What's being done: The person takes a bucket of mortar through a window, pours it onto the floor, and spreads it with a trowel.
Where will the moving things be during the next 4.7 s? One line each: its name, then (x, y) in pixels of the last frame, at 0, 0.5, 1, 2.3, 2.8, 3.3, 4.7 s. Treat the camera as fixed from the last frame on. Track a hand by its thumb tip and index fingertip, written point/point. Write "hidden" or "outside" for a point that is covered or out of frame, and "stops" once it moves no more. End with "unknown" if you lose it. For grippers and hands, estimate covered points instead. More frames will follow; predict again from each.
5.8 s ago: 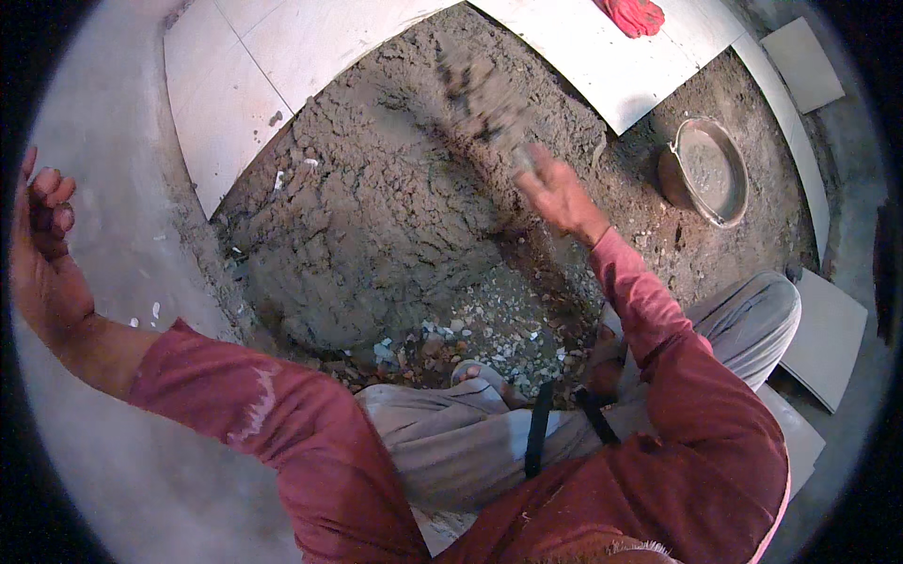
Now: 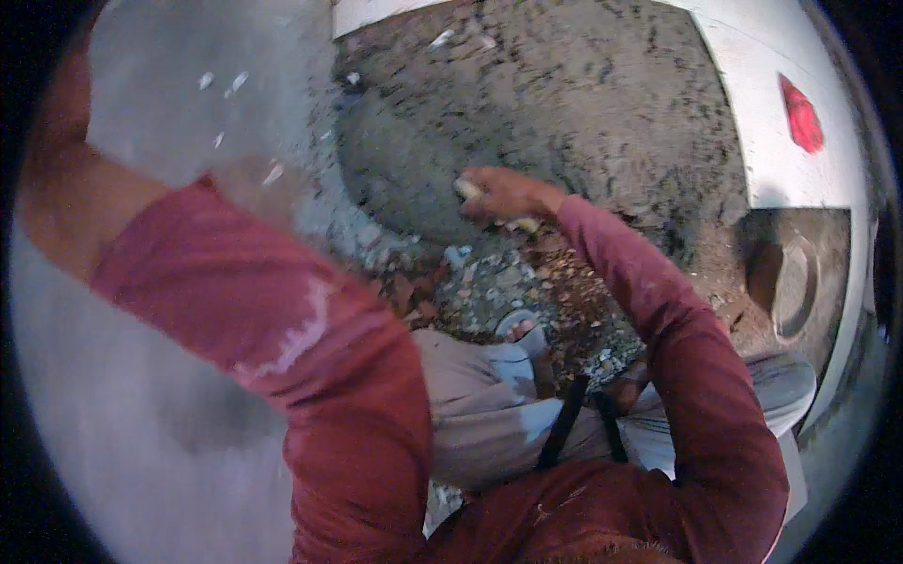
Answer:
trowel with wooden handle: (454, 183) (518, 152) (615, 73) (650, 48) (711, 63) (669, 32) (696, 73)
right hand: (460, 219)/(462, 204) (531, 186)/(533, 176) (636, 105)/(642, 89) (670, 73)/(665, 61) (714, 80)/(719, 76) (673, 31)/(666, 37) (698, 78)/(690, 78)

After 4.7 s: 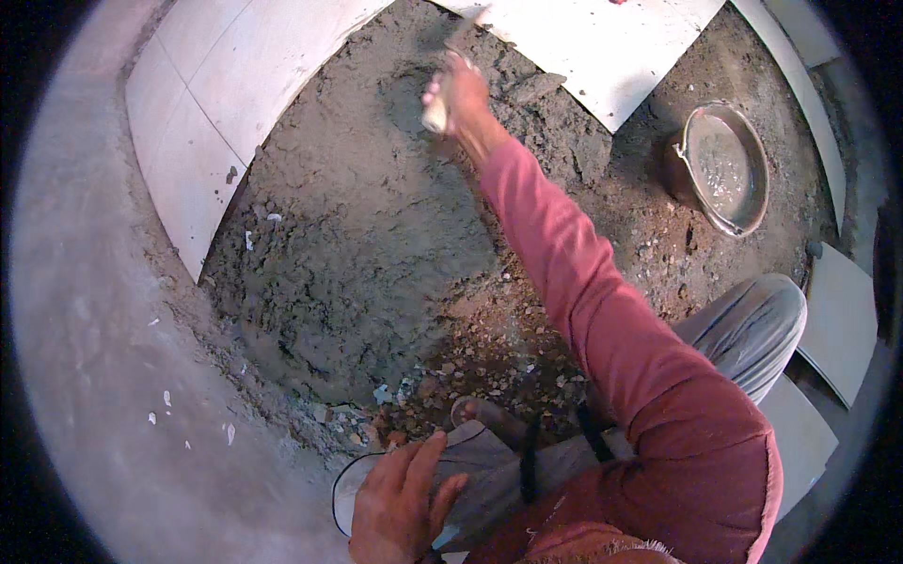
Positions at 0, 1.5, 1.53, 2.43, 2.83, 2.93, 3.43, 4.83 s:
trowel with wooden handle: (450, 56) (339, 310) (325, 297) (310, 139) (249, 172) (245, 168) (244, 191) (429, 18)
left hand: (460, 479)/(441, 444) (491, 542)/(471, 507) (490, 545)/(471, 511) (472, 553)/(459, 514) (479, 543)/(467, 501) (481, 549)/(471, 502) (486, 542)/(484, 489) (503, 540)/(491, 493)
right hand: (455, 61)/(451, 67) (328, 318)/(341, 317) (311, 301)/(324, 301) (317, 141)/(314, 120) (258, 159)/(256, 138) (264, 149)/(265, 127) (272, 177)/(255, 180) (450, 38)/(457, 38)

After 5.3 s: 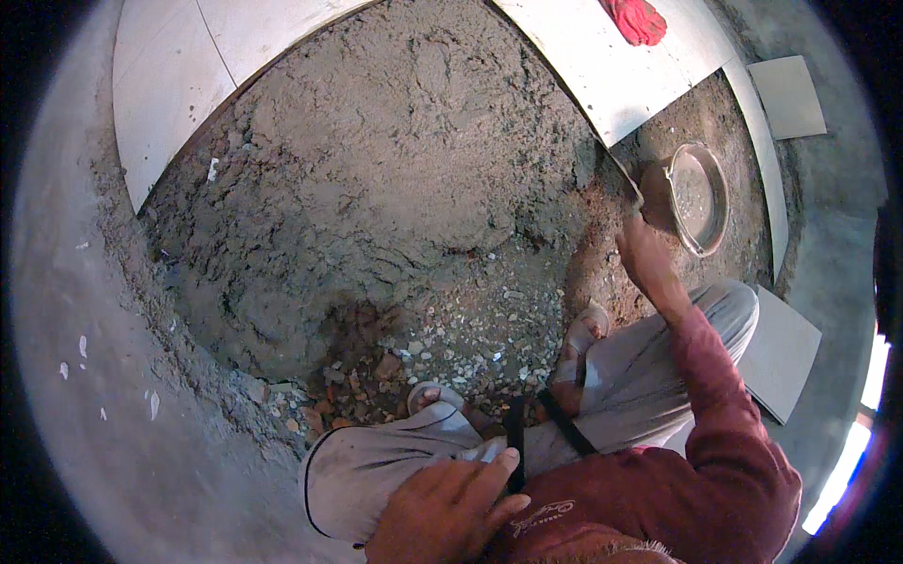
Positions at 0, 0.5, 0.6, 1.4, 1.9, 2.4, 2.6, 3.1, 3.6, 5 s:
trowel with wooden handle: (636, 200) (490, 48) (475, 95) (389, 138) (467, 241) (378, 326) (397, 292) (503, 45) (464, 13) (491, 98)
left hand: (519, 506)/(518, 459) (523, 542)/(525, 493) (524, 544)/(520, 498) (533, 541)/(523, 507) (528, 539)/(506, 499) (530, 530)/(523, 494) (537, 521)/(536, 481) (523, 510)/(508, 463) (517, 497)/(490, 457) (489, 512)/(476, 476)
right hand: (622, 232)/(635, 209) (508, 80)/(506, 57) (511, 132)/(502, 104) (433, 150)/(404, 133) (486, 286)/(478, 254) (380, 339)/(380, 345) (407, 302)/(397, 313) (485, 69)/(502, 52) (471, 15)/(452, 14) (495, 96)/(484, 98)

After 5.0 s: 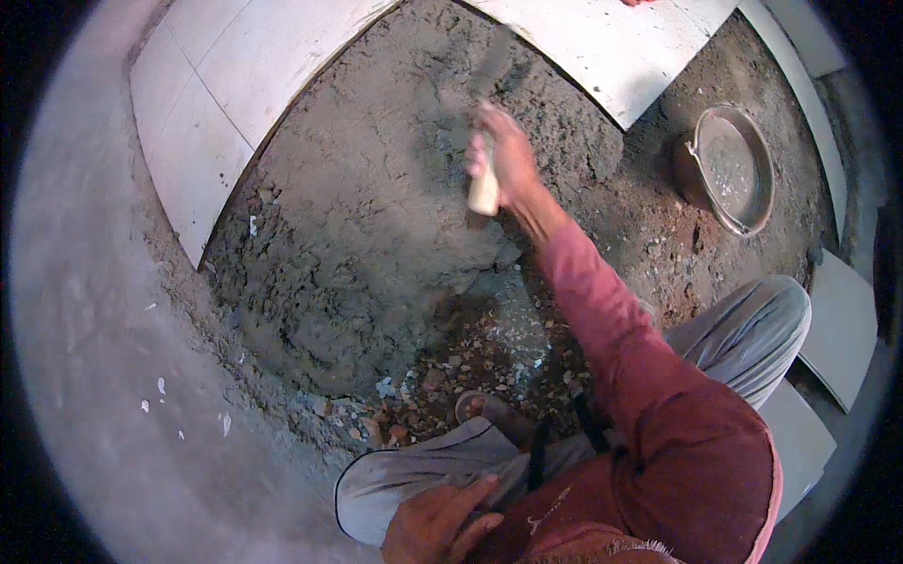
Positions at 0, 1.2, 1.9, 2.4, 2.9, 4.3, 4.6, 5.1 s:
trowel with wooden handle: (483, 110) (400, 202) (292, 193) (295, 268) (277, 115) (297, 192) (288, 166) (391, 58)
left hand: (492, 518)/(481, 486) (523, 544)/(527, 505) (523, 554)/(515, 517) (510, 553)/(503, 520) (501, 547)/(495, 514) (509, 531)/(504, 496) stops
right hand: (485, 107)/(477, 111) (410, 202)/(420, 207) (313, 226)/(310, 200) (302, 283)/(310, 266) (313, 148)/(290, 124) (291, 181)/(302, 193) (308, 181)/(309, 169) (399, 68)/(407, 54)

